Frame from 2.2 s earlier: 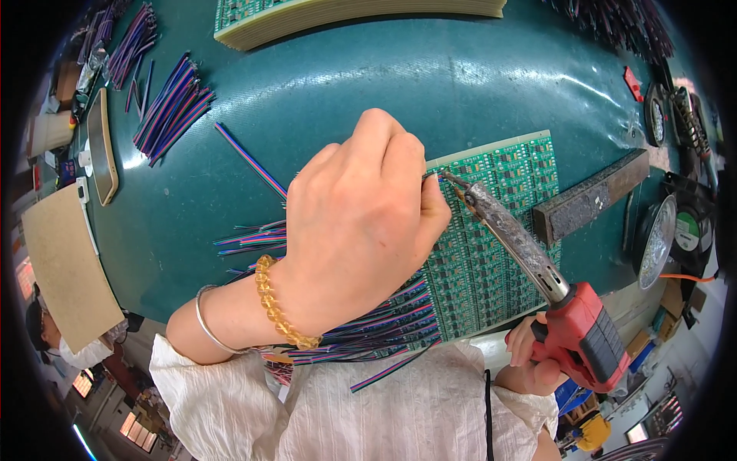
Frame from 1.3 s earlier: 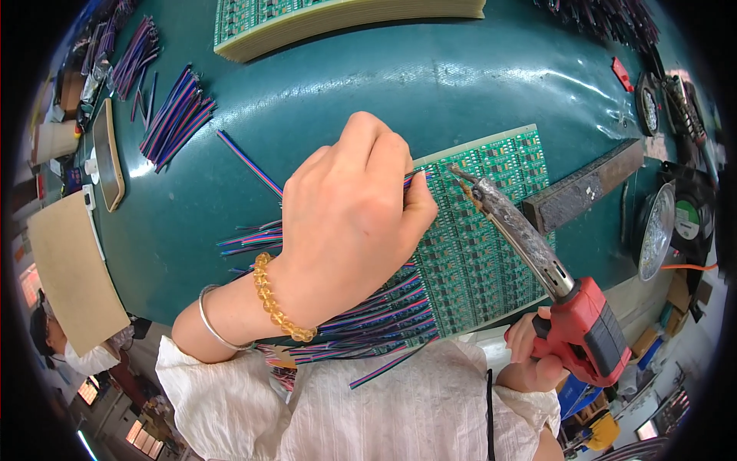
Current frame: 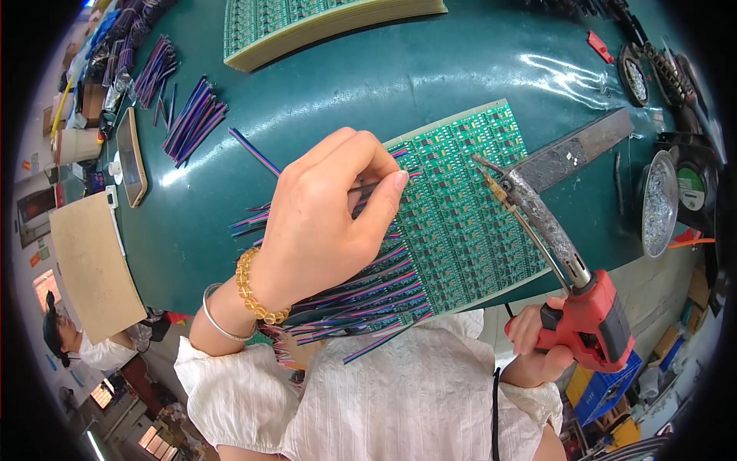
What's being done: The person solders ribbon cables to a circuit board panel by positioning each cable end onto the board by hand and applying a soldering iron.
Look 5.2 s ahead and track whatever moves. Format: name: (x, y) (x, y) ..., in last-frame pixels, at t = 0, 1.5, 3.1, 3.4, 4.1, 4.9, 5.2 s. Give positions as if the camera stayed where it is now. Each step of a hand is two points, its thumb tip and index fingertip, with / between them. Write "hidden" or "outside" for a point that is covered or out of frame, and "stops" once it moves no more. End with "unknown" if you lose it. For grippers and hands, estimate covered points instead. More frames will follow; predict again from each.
red soldering gun: (579, 284) (551, 276) (553, 293) (557, 289) (551, 285) (550, 281) (559, 280)
multicolored ribbon cable: (366, 188) (393, 178) hidden hidden hidden (398, 173) (396, 174)
right hand: (572, 362)/(548, 286) (535, 367)/(517, 333) (511, 366)/(520, 349) (524, 351)/(521, 341) (525, 363)/(514, 343) (512, 367)/(510, 324) (545, 365)/(542, 280)

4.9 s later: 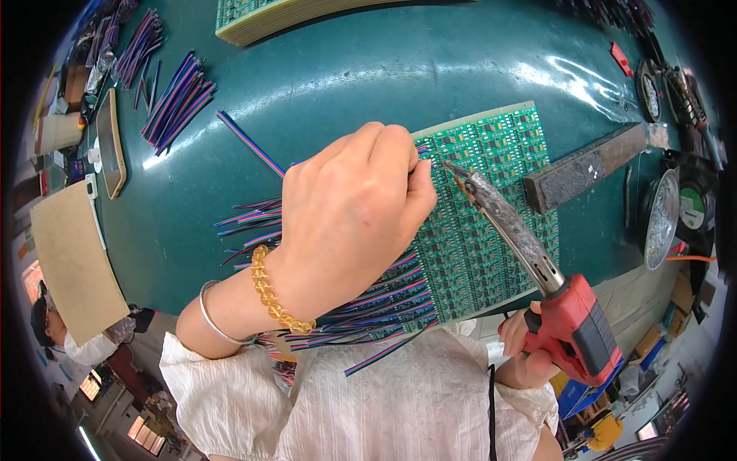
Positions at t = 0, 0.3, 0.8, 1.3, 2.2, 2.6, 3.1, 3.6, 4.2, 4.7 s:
red soldering gun: (554, 288) (564, 288) (577, 298) (591, 296) (589, 304) (553, 297) (547, 299) (551, 296) stops
multicolored ribbon cable: (412, 171) (410, 171) (396, 172) (430, 164) stops
multicolored ribbon cable: (253, 145) (253, 145) (253, 145) (268, 156) (396, 192) (409, 190) (434, 176) stops
left hand: (409, 162)/(396, 171) (409, 163)/(395, 171) (412, 161)/(389, 166) (256, 136)/(243, 132) (409, 182)/(399, 177) (407, 181)/(401, 179) stops
right hand: (514, 373)/(511, 328) (548, 372)/(545, 286) (551, 377)/(544, 291) (564, 377)/(557, 293) (565, 380)/(553, 297) (533, 381)/(530, 297) (505, 367)/(510, 351) (511, 358)/(511, 348) (526, 372)/(523, 314) (529, 377)/(531, 293)

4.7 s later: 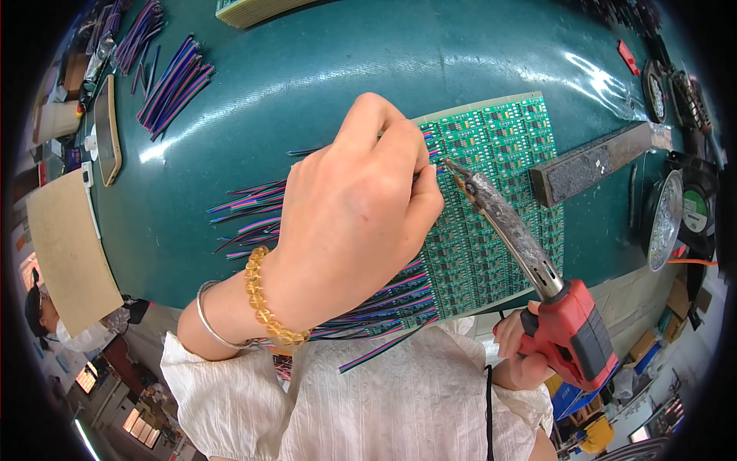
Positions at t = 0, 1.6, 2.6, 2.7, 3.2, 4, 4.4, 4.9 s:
red soldering gun: (553, 293) (560, 295) (576, 307) (591, 309) (572, 313) (563, 308) (566, 300) (581, 286)
multicolored ribbon cable: (438, 165) (437, 169) (436, 174) (434, 178) (410, 194) (439, 174) (410, 180) (370, 175)
left hand: (412, 171)/(406, 164) (410, 170)/(405, 163) (411, 173)/(405, 170) (408, 178)/(403, 177) (401, 183)/(405, 179) (408, 175)/(406, 171) (410, 172)/(404, 168) (358, 121)/(338, 121)
right hand: (529, 378)/(532, 291) (523, 387)/(526, 300) (533, 385)/(534, 300) (549, 390)/(545, 305) (543, 374)/(527, 342) (514, 363)/(517, 351) (534, 359)/(518, 318) (551, 371)/(551, 285)

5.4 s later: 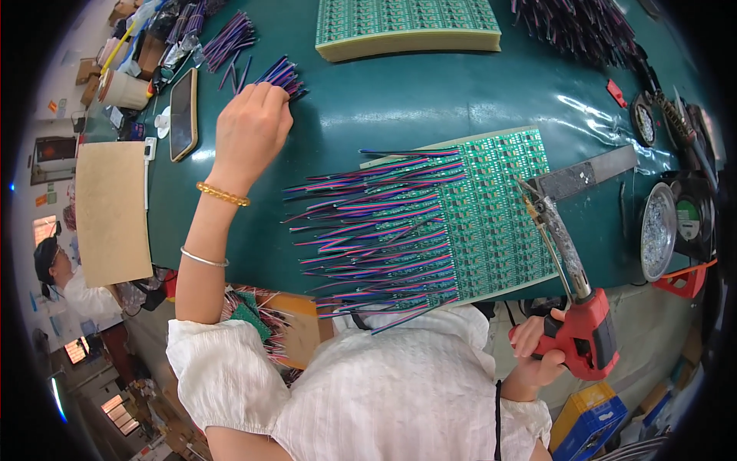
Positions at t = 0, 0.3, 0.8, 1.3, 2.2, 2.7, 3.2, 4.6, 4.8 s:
red soldering gun: (580, 297) (582, 300) (587, 309) (557, 319) stops
multicolored ribbon cable: hidden (291, 113) (430, 198) (436, 209) (465, 202) (444, 207) stops
left hand: (285, 105)/(284, 100) (306, 100)/(303, 94) (448, 190)/(439, 184) (441, 196)/(443, 189) (445, 194)/(445, 188) stops
right hand: (559, 365)/(556, 300) (560, 367)/(557, 302) (566, 373)/(558, 306) (523, 368)/(517, 341) (521, 376)/(524, 347) (519, 374)/(518, 360) (517, 380)/(519, 363) (516, 372)/(517, 358) (515, 371)/(518, 356)

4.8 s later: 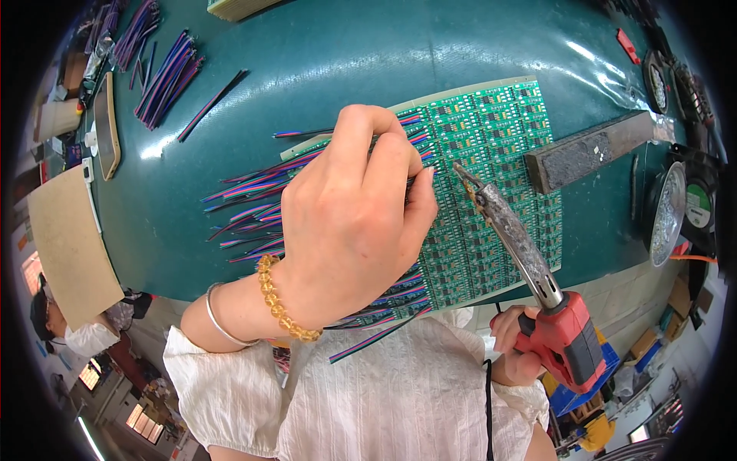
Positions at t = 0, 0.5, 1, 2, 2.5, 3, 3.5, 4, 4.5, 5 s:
red soldering gun: (552, 303) (567, 298) (583, 298) (560, 314) (546, 314) (545, 313) (556, 323) (554, 311) (556, 314) (573, 311)
multicolored ribbon cable: (411, 182) (402, 172) (363, 179) stops
multicolored ribbon cable: (212, 105) (212, 105) (231, 72) (397, 197) (413, 196) (411, 198) (412, 199) (415, 200) (418, 200) (370, 197)
left hand: (407, 174)/(404, 169) (412, 168)/(396, 164) (227, 77)/(217, 68) (405, 189)/(401, 188) (407, 190)/(403, 190) (407, 192)/(400, 191) (411, 192)/(404, 190) (409, 190)/(405, 191) (409, 189)/(405, 190) (414, 186)/(402, 184)
right hand: (504, 360)/(507, 344) (520, 373)/(522, 317) (544, 379)/(545, 300) (525, 388)/(524, 308) (511, 395)/(504, 347) (510, 396)/(505, 351) (511, 395)/(513, 358) (512, 378)/(514, 352) (512, 372)/(517, 354) (536, 395)/(541, 309)

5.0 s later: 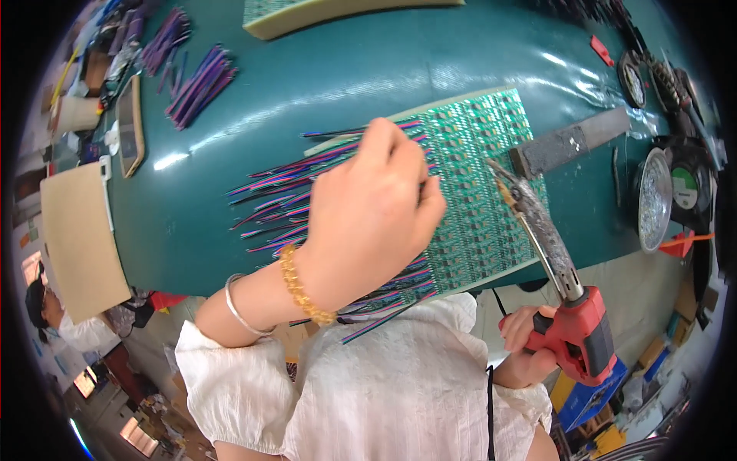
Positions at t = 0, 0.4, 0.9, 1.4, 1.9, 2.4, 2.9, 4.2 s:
red soldering gun: (572, 297) (578, 287) (576, 296) (582, 298) (582, 297) (586, 302) (554, 311) (543, 320)
multicolored ribbon cable: hidden hidden (311, 92) (326, 76) (344, 76) (327, 85) stops
multicolored ribbon cable: hidden hidden (310, 89) (325, 72) (337, 71) (413, 209) (427, 203) (432, 202)
left hand: (425, 183)/(415, 179) (226, 76)/(219, 72) (302, 100)/(299, 91) (318, 79)/(314, 75) (329, 72)/(329, 68) (426, 203)/(419, 199) (420, 197)/(418, 193) (422, 199)/(420, 195)
right hand: (544, 380)/(543, 299) (554, 364)/(555, 292) (552, 368)/(553, 295) (560, 368)/(558, 298) (558, 368)/(557, 295) (558, 383)/(558, 297) (531, 385)/(526, 309) (507, 390)/(509, 353)

